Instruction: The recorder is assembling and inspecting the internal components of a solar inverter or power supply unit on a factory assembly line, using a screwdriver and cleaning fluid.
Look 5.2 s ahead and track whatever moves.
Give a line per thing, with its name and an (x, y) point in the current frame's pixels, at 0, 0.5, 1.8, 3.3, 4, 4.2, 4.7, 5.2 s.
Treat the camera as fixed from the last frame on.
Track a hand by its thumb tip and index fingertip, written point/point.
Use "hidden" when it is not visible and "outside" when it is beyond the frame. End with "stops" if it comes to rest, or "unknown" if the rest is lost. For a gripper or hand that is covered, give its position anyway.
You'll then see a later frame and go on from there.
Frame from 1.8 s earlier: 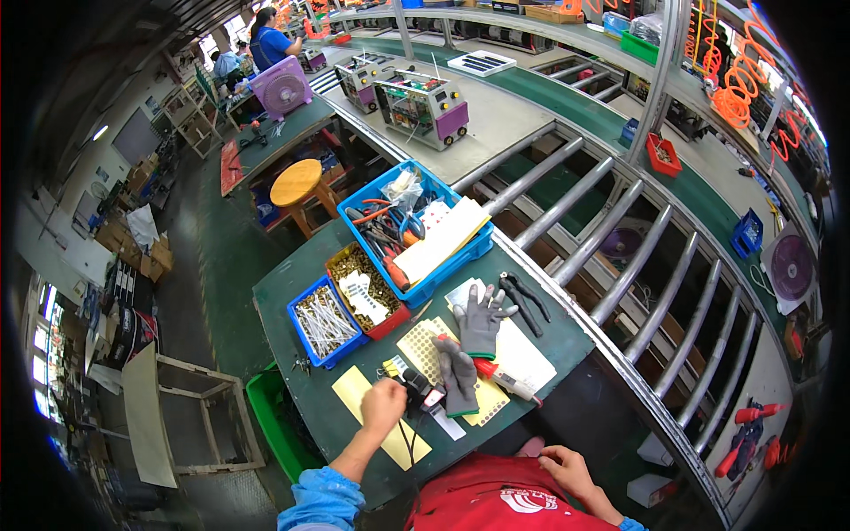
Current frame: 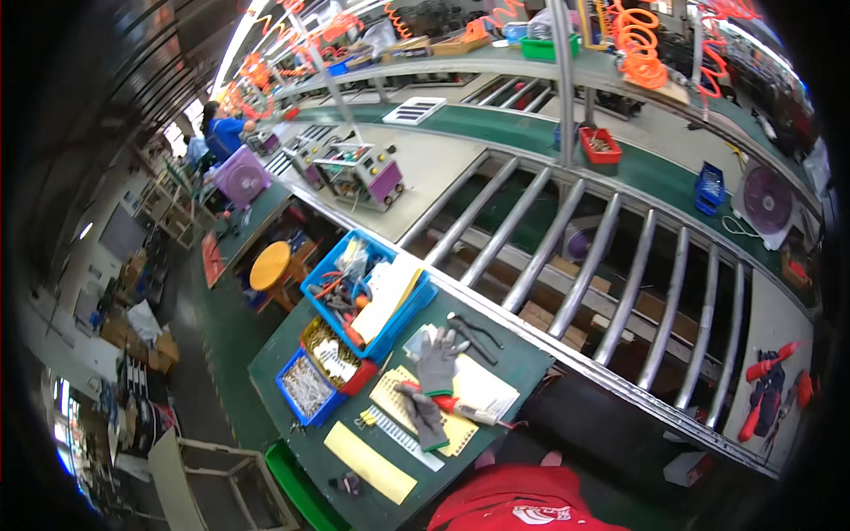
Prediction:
black strap-on wrist camera: hidden (353, 520) hidden hidden (588, 426) (581, 426) (569, 435) (570, 442)
left hand: (404, 529)/(406, 524) (340, 529)/outside (397, 342)/(419, 320) (404, 467)/(402, 456) (581, 417)/(595, 407) (572, 423)/(590, 402) (547, 436)/(576, 412) (553, 449)/(578, 420)
right hand: (592, 483)/(590, 485) (598, 498)/(594, 499) outside outside (601, 480)/(603, 462) (603, 448)/(610, 429) (609, 419)/(615, 410) (598, 424)/(586, 404)

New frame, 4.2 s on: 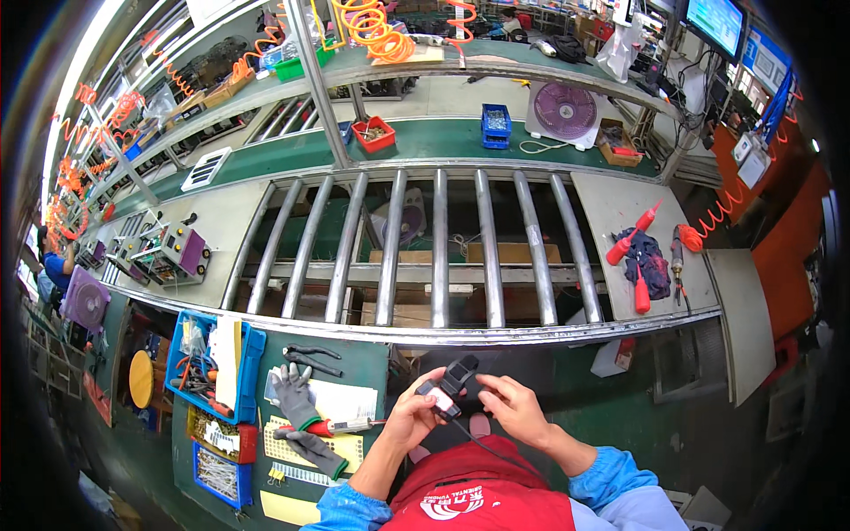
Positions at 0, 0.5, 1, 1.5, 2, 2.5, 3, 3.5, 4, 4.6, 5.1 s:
black strap-on wrist camera: (445, 394) (437, 409) (444, 412) (447, 420) (458, 418) (470, 424) (475, 445) (484, 462) (486, 455) (498, 437) (501, 435)
left hand: (431, 397)/(443, 369) (417, 419)/(433, 385) (430, 427)/(440, 390) (433, 430)/(446, 405) (449, 433)/(458, 410) (467, 438)/(475, 417) (462, 454)/(480, 431) (480, 446)/(495, 425) (506, 416)/(510, 401) stops
right hand: (482, 402)/(477, 383) (466, 376)/(466, 366) (458, 386)/(438, 374) (433, 395)/(442, 343) (422, 378)/(447, 319) (410, 348)/(427, 297) (396, 357)/(380, 352) (374, 519)/(367, 509) (388, 480)/(381, 482) (413, 374)/(402, 379) (415, 361)/(410, 366)

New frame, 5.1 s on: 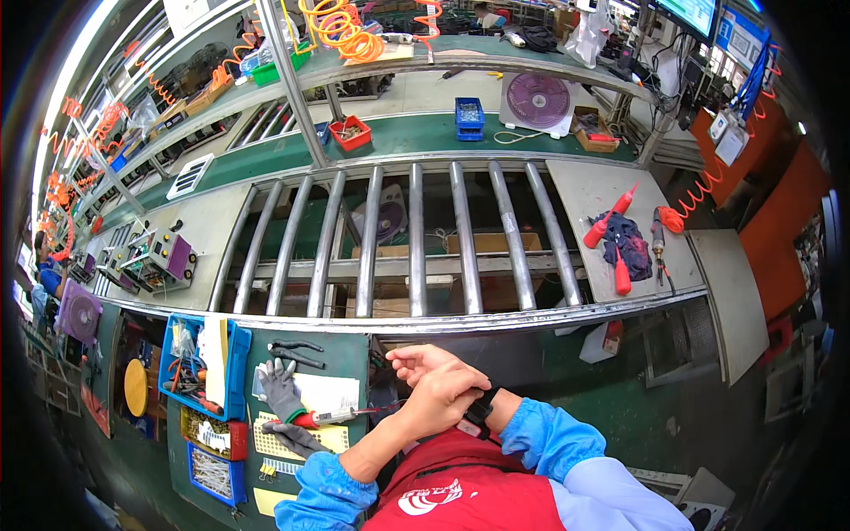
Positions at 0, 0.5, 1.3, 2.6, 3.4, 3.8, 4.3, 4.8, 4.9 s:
black strap-on wrist camera: hidden hidden hidden outside (319, 468) (350, 447) (321, 441) (330, 433) (335, 425)
left hand: (477, 394)/(486, 384) (485, 400)/(496, 390) (495, 427)/(490, 406) (326, 529)/outside (306, 485)/(324, 473) (368, 464)/(370, 449) (337, 436)/(330, 421) (353, 451)/(354, 435) (327, 455)/(333, 445)
right hand: (391, 350)/(387, 355) (399, 335)/(392, 343) (447, 289)/(429, 295) (450, 395)/(449, 398) (350, 467)/(338, 453) (362, 451)/(357, 443) (364, 468)/(354, 453) (368, 435)/(361, 424) (371, 427)/(364, 419)

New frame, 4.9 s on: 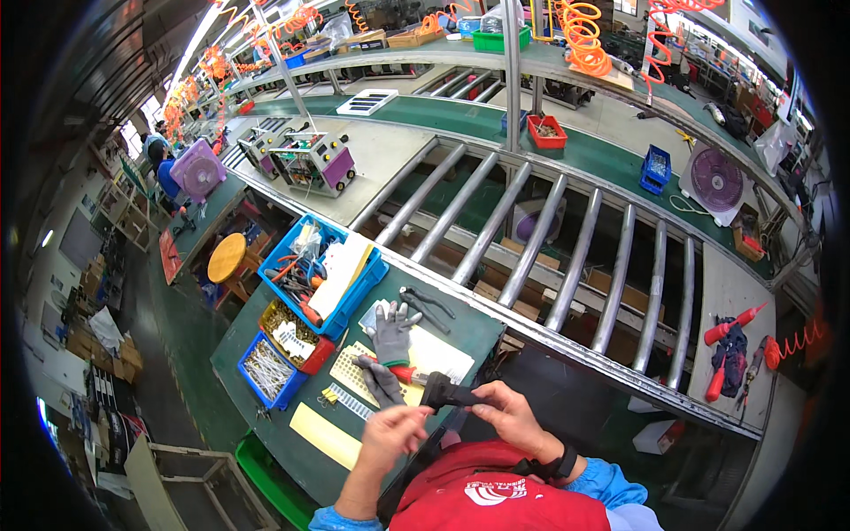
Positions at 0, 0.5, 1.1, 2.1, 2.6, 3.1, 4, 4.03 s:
black strap-on wrist camera: (441, 392) (442, 395) (473, 415) (477, 465) (451, 452) (452, 403) (484, 424) (485, 423)
left hand: (416, 415)/(425, 408) (430, 418)/(442, 411) (456, 417)/(467, 407) (523, 478)/(565, 424) (532, 461)/(527, 453) (467, 293)/(470, 295) (533, 350)/(533, 346) (537, 357)/(536, 352)
right hand: (474, 409)/(472, 400) (476, 404)/(464, 398) (458, 387)/(445, 374) (466, 418)/(448, 416) (441, 434)/(433, 429) (457, 407)/(460, 387) (488, 426)/(488, 419) (488, 426)/(489, 417)

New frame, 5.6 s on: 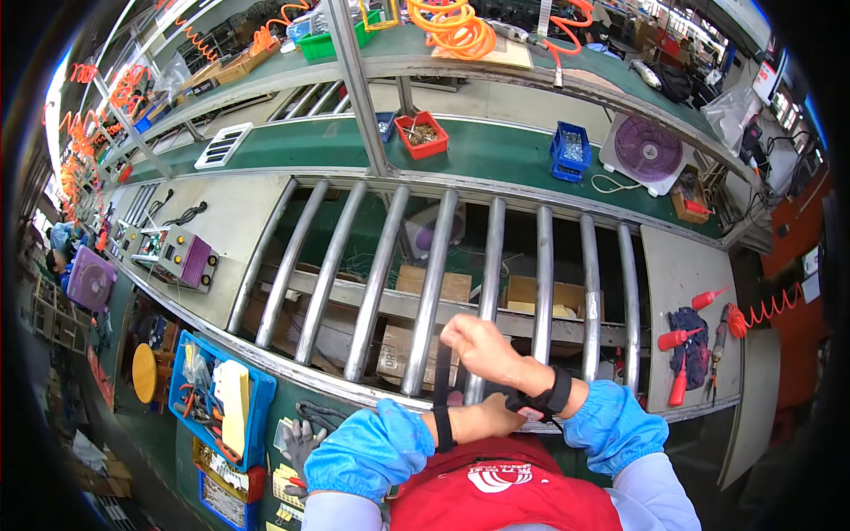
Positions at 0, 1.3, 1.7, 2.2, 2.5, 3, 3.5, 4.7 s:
black strap-on wrist camera: (444, 425) (491, 373) (482, 378) hidden hidden hidden hidden hidden
open inverter unit with purple front panel: (177, 256) (177, 256) (177, 256) (177, 256) (177, 256) (198, 256) (226, 256) (551, 331)
grey conveyor pallet board: (236, 246) (236, 246) (236, 246) (236, 246) (236, 246) (250, 231) (266, 214) (531, 370)
left hand: (511, 422)/(515, 416) (496, 266)/(498, 268) (496, 283)/(494, 279) (301, 281)/(307, 283) (191, 290)/(187, 292) unknown
right hand: (442, 335)/(446, 336) (489, 382)/(479, 380) (484, 374)/(478, 389) (513, 358)/(509, 362) (593, 375)/(590, 375) (608, 420)/(610, 428) (547, 406)/(550, 408) (496, 455)/(494, 453)

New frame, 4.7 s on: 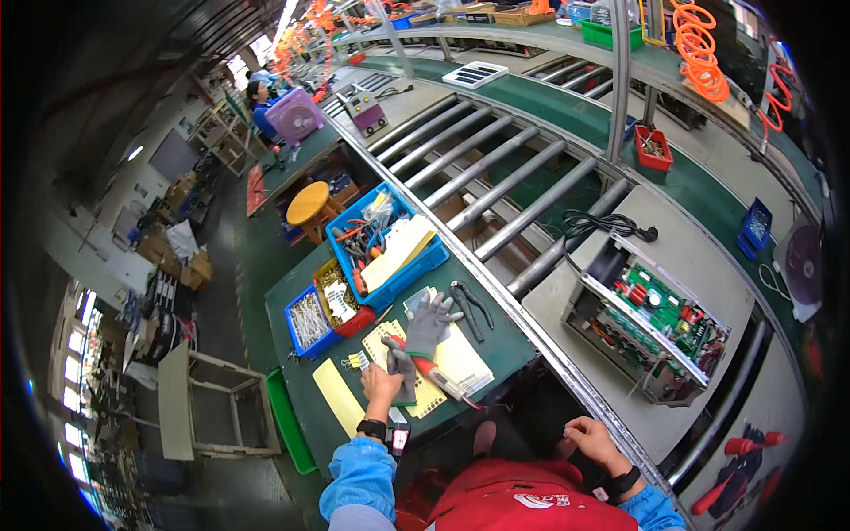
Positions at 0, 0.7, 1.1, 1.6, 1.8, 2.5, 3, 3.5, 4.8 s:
grey work glove with green cuff: (402, 372) (365, 389) (445, 419) (557, 460) (559, 448) (520, 442) (497, 429) hidden hidden
grey work glove with green cuff: (428, 325) (428, 325) (428, 325) (428, 325) (428, 325) (428, 325) (428, 325) (428, 325) (594, 416)
left hand: (393, 373)/(377, 368) (445, 374)/(454, 364) (531, 425)/(537, 418) (569, 403)/(558, 416) (561, 383)/(568, 389) (573, 377)/(589, 379) (540, 376)/(552, 367) (481, 357)/(472, 336) (579, 427)/(576, 415)
right hand: (565, 433)/(564, 431) (458, 395)/(457, 386) (558, 407)/(560, 403) (565, 436)/(569, 433) (552, 435)/(557, 432) (513, 434)/(518, 431) (490, 446)/(495, 440) (461, 442)/(465, 435) (576, 446)/(583, 434)

